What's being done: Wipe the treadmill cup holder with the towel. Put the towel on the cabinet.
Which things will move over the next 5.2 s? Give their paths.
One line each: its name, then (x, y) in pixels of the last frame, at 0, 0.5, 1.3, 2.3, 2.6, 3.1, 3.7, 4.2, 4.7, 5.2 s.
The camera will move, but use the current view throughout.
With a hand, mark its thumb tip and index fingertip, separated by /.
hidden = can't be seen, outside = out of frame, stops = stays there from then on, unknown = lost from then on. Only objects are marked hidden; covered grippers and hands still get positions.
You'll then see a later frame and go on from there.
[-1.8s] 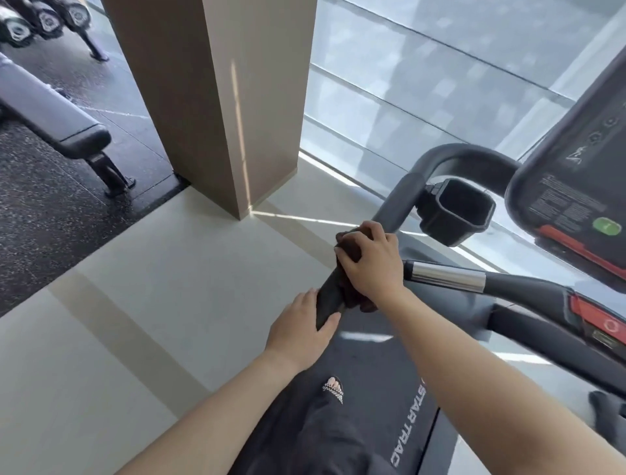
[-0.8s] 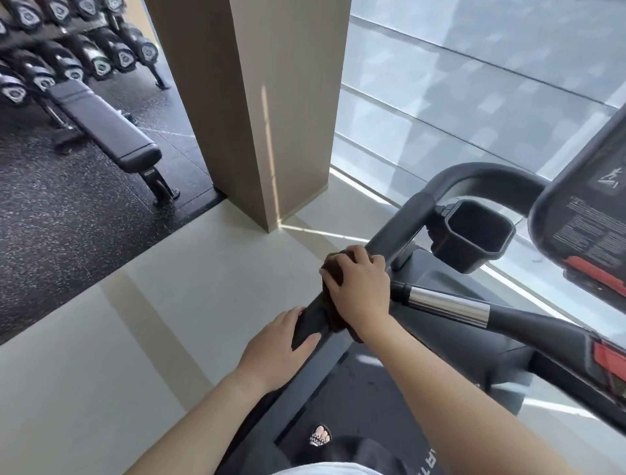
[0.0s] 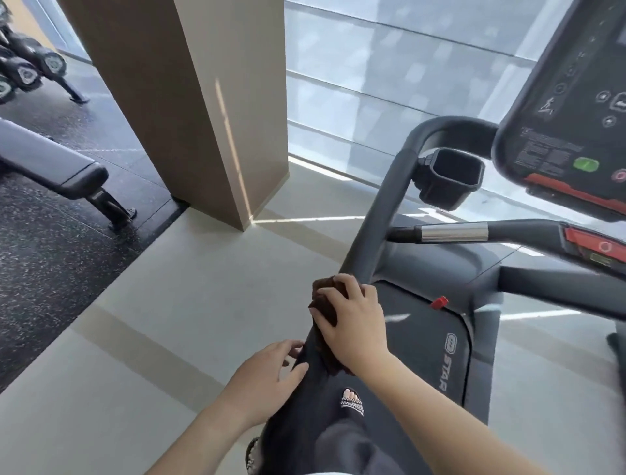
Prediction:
dark brown towel: (327, 315) (296, 371) (274, 440) (333, 327) (377, 326) (435, 419) outside hidden hidden hidden
left hand: (307, 360)/(309, 341) (261, 393)/(267, 376) (217, 423)/(225, 409) (296, 358)/(301, 342) (343, 317)/(348, 303) (407, 360)/(416, 346) outside unknown
right hand: (314, 309)/(321, 296) (283, 367)/(294, 349) (257, 435)/(271, 411) (324, 311)/(334, 295) (367, 306)/(374, 290) (433, 391)/(448, 380) outside unknown

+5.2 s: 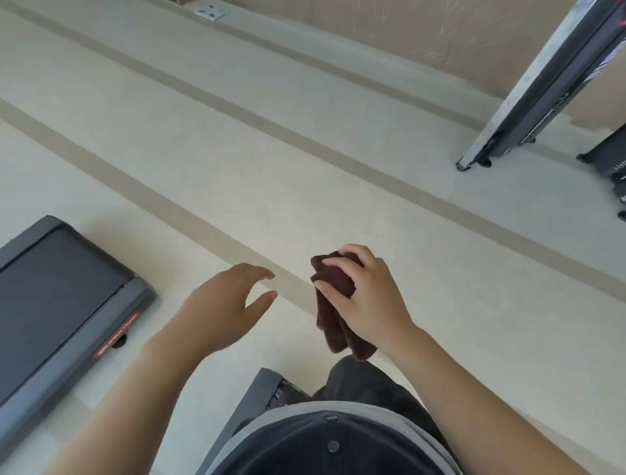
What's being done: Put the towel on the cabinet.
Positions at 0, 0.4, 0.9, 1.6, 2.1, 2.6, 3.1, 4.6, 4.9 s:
dark brown towel: (336, 302) (357, 190) (340, 106) (329, 30) outside outside outside outside outside
left hand: (273, 290)/(275, 273) (337, 164)/(337, 158) (316, 90)/(315, 89) (313, 10)/(314, 11) outside outside outside outside outside
right hand: (318, 283)/(322, 264) (348, 174)/(350, 165) (330, 91)/(331, 86) (324, 15)/(325, 13) outside outside outside outside outside

